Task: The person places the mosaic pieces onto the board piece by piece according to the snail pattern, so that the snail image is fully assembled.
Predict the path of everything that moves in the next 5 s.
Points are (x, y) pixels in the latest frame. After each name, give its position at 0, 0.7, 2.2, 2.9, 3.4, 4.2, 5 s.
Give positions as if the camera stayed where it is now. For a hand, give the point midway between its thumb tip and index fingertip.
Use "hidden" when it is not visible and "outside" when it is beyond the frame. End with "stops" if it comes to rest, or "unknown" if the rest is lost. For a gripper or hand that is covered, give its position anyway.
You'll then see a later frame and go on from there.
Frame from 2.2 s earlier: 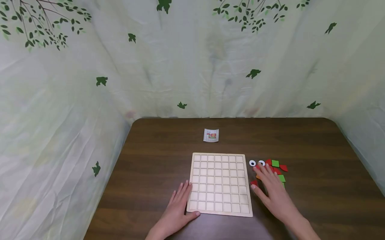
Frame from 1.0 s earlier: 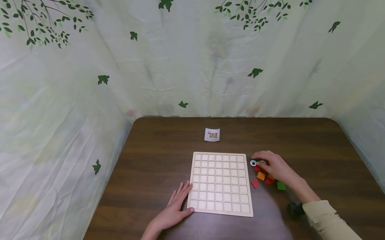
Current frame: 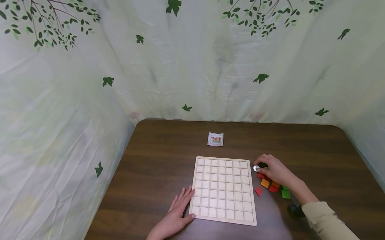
white round eye piece: (256, 168) (247, 166) (208, 169) stops
right hand: (250, 169) (241, 166) (203, 169) (202, 169) (215, 170) (249, 169) (260, 170)

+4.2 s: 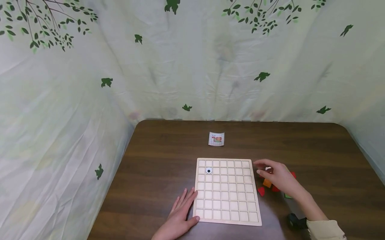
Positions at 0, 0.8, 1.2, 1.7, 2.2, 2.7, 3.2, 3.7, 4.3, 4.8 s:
white round eye piece: (268, 169) (268, 169) (268, 170) (267, 170) (252, 171) (238, 170) (227, 170) (219, 170) stops
right hand: (250, 168) (262, 169) (262, 170) (261, 171) (247, 172) (232, 171) (221, 171) (213, 170) stops

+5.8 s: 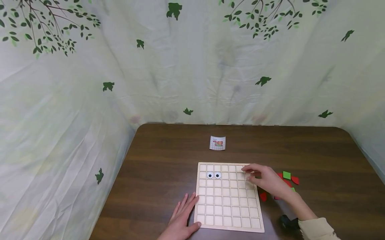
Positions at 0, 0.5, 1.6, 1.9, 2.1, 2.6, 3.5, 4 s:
red quarter-circle piece: hidden hidden (264, 177) (264, 177) (263, 173) (250, 170) (223, 180) (218, 182)
right hand: (239, 174) (254, 176) (256, 179) (256, 179) (253, 174) (241, 173) (217, 180) (211, 181)

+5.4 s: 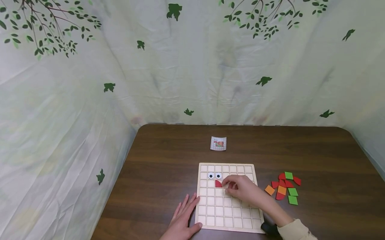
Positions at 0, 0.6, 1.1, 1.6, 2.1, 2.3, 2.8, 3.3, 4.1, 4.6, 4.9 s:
red quarter-circle piece: (275, 185) (275, 185) (275, 185) (274, 183) (275, 180) (275, 180) (275, 180) (271, 180) (261, 175) (249, 174) (238, 175)
right hand: (218, 189) (244, 188) (263, 184) (264, 184) (263, 182) (265, 182) (264, 181) (261, 180) (254, 176) (241, 175) (232, 176)

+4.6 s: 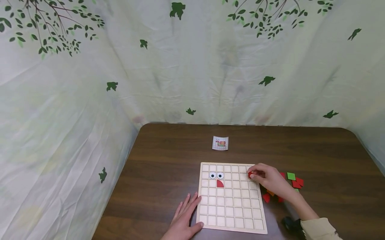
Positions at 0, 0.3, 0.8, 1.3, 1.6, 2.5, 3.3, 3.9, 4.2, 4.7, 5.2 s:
red quarter-circle piece: (251, 175) (240, 175) (227, 174) (216, 179) (213, 181) stops
right hand: (243, 176) (233, 176) (223, 175) (212, 178) (208, 180) (208, 182) (232, 185) (251, 188) (258, 192) (261, 189) (261, 186)

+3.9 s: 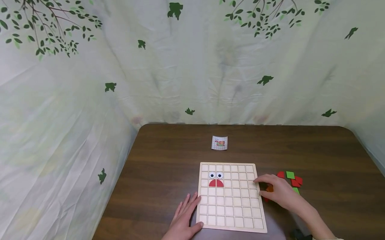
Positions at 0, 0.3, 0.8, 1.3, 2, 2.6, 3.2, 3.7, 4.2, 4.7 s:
orange square piece: (270, 189) (270, 189) (269, 187) (271, 185) (248, 178) (237, 182) stops
right hand: (250, 187) (257, 191) (260, 188) (260, 186) (241, 178) (230, 182) (228, 183) (234, 184) (252, 182) (268, 175)

